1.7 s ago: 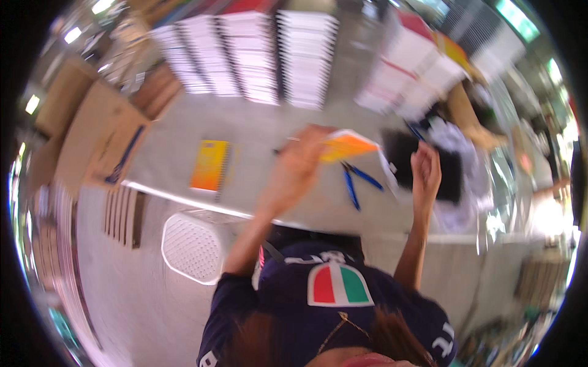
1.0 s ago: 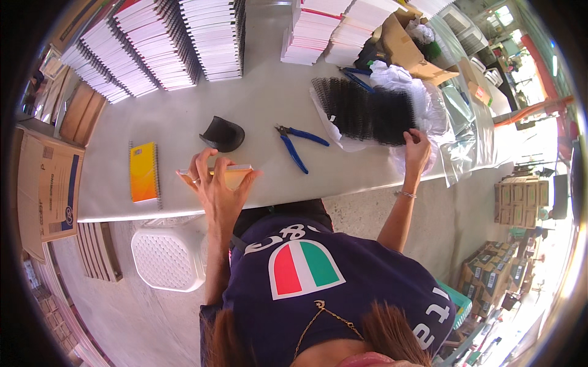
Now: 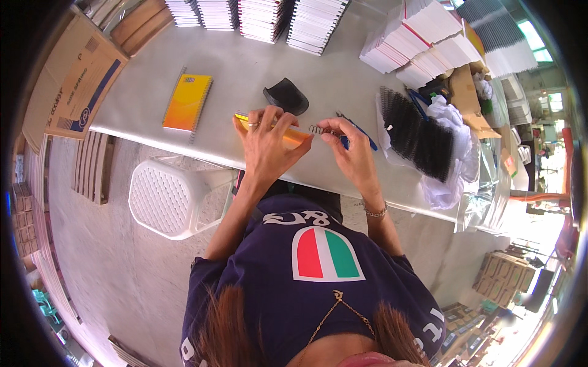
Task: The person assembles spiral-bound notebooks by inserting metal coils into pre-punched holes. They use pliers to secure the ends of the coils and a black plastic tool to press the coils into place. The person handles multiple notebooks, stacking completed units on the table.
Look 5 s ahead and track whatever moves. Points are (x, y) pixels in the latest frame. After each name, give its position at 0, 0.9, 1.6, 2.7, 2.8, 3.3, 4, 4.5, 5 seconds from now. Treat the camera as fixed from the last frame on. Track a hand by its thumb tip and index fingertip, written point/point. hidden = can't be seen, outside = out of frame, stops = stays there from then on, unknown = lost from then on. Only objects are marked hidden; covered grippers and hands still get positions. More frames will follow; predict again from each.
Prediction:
yellow-orange notebook: (274, 129) (277, 124) (259, 124) (270, 125) (272, 125) (275, 126) (306, 120) (290, 129) (291, 136)
black spiral coil: (333, 134) (343, 132) (317, 149) (320, 148) (326, 149) (307, 143) (324, 102) (332, 143) (321, 160)
black curved plastic tool: (287, 96) (287, 96) (308, 100) (319, 117) (320, 114) (309, 129) (330, 95) (322, 125) (315, 136)
left hand: (306, 139)/(294, 127) (294, 127)/(270, 99) (278, 136)/(246, 113) (286, 137)/(256, 106) (287, 136)/(259, 106) (288, 137)/(253, 90) (293, 122)/(283, 100) (276, 124)/(276, 103) (285, 132)/(277, 110)
right hand: (325, 136)/(324, 126) (317, 129)/(320, 126) (312, 117)/(312, 100) (315, 137)/(314, 109) (323, 141)/(311, 112) (315, 147)/(302, 123) (338, 92)/(325, 87) (351, 131)/(323, 115) (336, 142)/(306, 121)

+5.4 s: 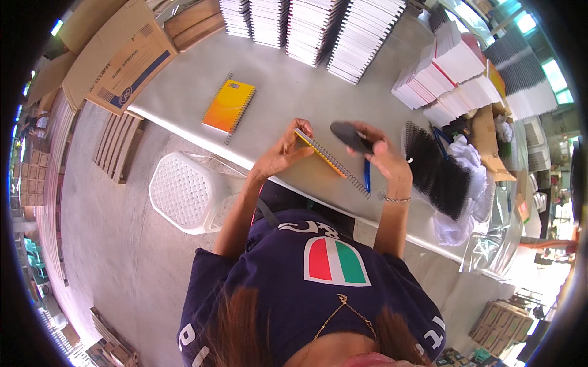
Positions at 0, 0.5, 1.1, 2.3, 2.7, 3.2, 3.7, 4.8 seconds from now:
yellow-orange notebook: (320, 154) (314, 150) (321, 134) (325, 135) (323, 134) (261, 100) (228, 104) (228, 104)
black spiral coil: (338, 166) (336, 167) (327, 122) (329, 127) (321, 127) (245, 87) (219, 94) (219, 94)
black curved plastic tool: (351, 138) (329, 149) (345, 102) stops
blue-handled pliers: (370, 169) (370, 169) (372, 159) (309, 164) (308, 165) (369, 153) (378, 153) (380, 153)
left hand: (313, 152)/(311, 131) (313, 156)/(316, 125) (305, 135)/(302, 126) (292, 142)/(302, 128) (293, 144)/(302, 128) (235, 110)/(228, 96) (204, 106)/(199, 104) (200, 111)/(193, 104)
right hand: (353, 142)/(339, 127) (335, 168)/(323, 141) (359, 168)/(376, 148) (300, 175)/(307, 144) (298, 177)/(304, 149) (358, 155)/(360, 142) (368, 155)/(368, 144) (500, 82)/(497, 91)

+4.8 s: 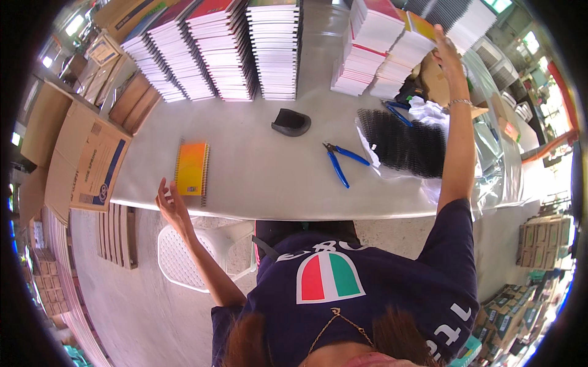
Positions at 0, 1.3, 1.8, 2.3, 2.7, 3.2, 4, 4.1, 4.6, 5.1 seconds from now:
yellow-orange notebook: (421, 27) (269, 182) (271, 175) (272, 172) (275, 170) (280, 169) (277, 168) (276, 166) (271, 167) (272, 170)
black spiral coil: hidden hidden (329, 161) (325, 170) (323, 169) (323, 165) (313, 179) (314, 177) (315, 184) (302, 192)
black curved plastic tool: (291, 122) (291, 122) (291, 122) (291, 122) (291, 122) (291, 122) (285, 121) (285, 120) (296, 161) (292, 184)
left hand: (172, 183)/(164, 178) (295, 181)/(279, 174) (297, 176)/(283, 169) (297, 177)/(284, 168) (296, 174)/(284, 164) (281, 167)/(265, 151) (280, 179)/(247, 160) stops
right hand: (431, 28)/(433, 37) (429, 160)/(431, 157) (324, 164)/(322, 156) (305, 172)/(303, 166) (306, 172)/(304, 163) (303, 163)/(303, 158) (283, 135)/(278, 112) (285, 134)/(276, 112) (297, 168)/(289, 152) (299, 187)/(281, 163)

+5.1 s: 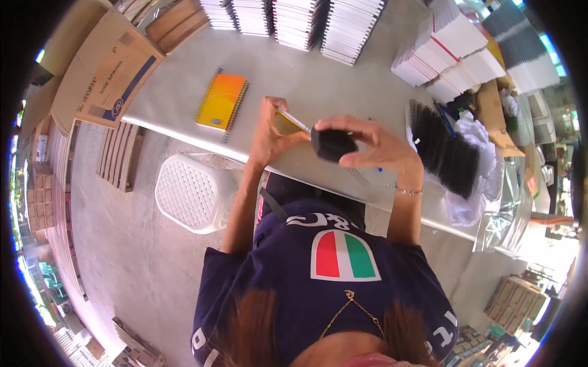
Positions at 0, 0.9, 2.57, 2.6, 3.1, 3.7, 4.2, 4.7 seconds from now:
yellow-orange notebook: (300, 126) (312, 128) (326, 126) (326, 126) (326, 122) (207, 96) (222, 102) (222, 99)
black spiral coil: (338, 156) (320, 125) (329, 118) (329, 117) (329, 111) (211, 80) (234, 106) (234, 109)
black curved plastic tool: (333, 144) (327, 115) (333, 90) stops
blue-handled pliers: (381, 158) (381, 158) (310, 152) (309, 153) (310, 170) (388, 136) stops
left hand: (312, 136)/(285, 106) (308, 129)/(283, 96) (299, 123)/(296, 116) (298, 123)/(296, 117) (293, 129)/(297, 117) (185, 66)/(198, 48) (242, 76)/(256, 71) (242, 79)/(259, 74)
right hand: (338, 149)/(324, 119) (328, 118)/(316, 99) (303, 164)/(307, 134) (302, 163)/(306, 134) (304, 163)/(298, 143) (384, 136)/(388, 123) (477, 113)/(477, 102) (518, 80)/(517, 72)

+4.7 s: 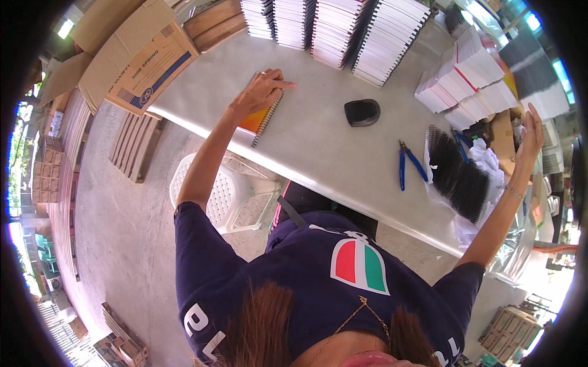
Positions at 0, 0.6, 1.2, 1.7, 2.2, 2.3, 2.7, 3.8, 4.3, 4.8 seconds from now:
yellow-orange notebook: hidden (503, 77) (396, 127) (331, 153) (335, 154) (334, 154) (337, 156) (341, 149) (330, 144) (329, 141)
black spiral coil: hidden hidden hidden hidden hidden hidden (393, 167) (399, 167) (372, 170) (364, 174)
black curved plastic tool: (362, 113) (362, 113) (362, 113) (362, 113) (362, 113) (362, 113) (362, 113) (362, 113) (372, 125) (365, 145)
left hand: (277, 89)/(293, 86) (300, 77)/(320, 66) (391, 132)/(396, 118) (350, 167)/(346, 152) (367, 167)/(355, 153) (366, 167)/(355, 153) (366, 168)/(356, 154) (355, 156)/(340, 130) (339, 157)/(318, 124) (341, 157)/(319, 123)
right hand: (530, 114)/(530, 106) (512, 88)/(509, 93) (426, 167)/(433, 161) (464, 203)/(473, 202) (484, 197)/(486, 192) (469, 178)/(470, 170) (388, 168)/(390, 159) (378, 159)/(379, 153) (376, 137)/(370, 129) (379, 176)/(374, 166)

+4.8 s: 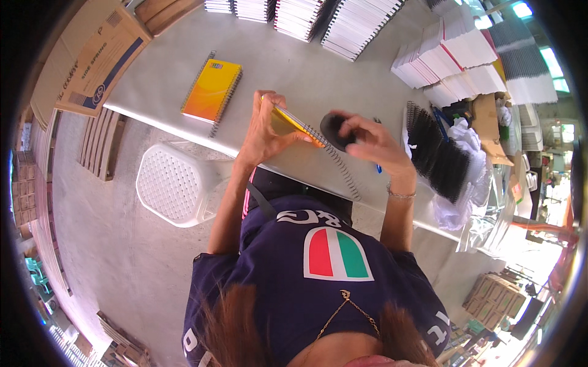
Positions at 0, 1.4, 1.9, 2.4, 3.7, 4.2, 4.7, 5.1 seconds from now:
yellow-orange notebook: (296, 125) (297, 129) (325, 131) (324, 133) (216, 89) stops
yellow-orange notebook: hidden hidden hidden hidden hidden hidden (497, 68) (489, 59)
black spiral coil: (337, 162) (319, 147) (335, 126) (333, 129) (204, 77) stops
black curved plastic tool: (337, 131) (317, 136) (322, 110) stops
blue-handled pliers: (381, 153) (381, 153) (383, 142) (329, 160) (387, 146) stops
left hand: (309, 143)/(284, 107) (313, 147)/(286, 95) (305, 123)/(298, 112) (297, 127)/(298, 116) (183, 93)/(179, 90) (230, 109)/(197, 80) (225, 111)/(200, 80) (231, 108)/(201, 71)
right hand: (354, 166)/(347, 153) (327, 148)/(319, 125) (369, 152)/(387, 132) (321, 176)/(334, 144) (378, 154)/(385, 136) (430, 132)/(439, 119) (507, 96)/(510, 88) (497, 69)/(493, 73)

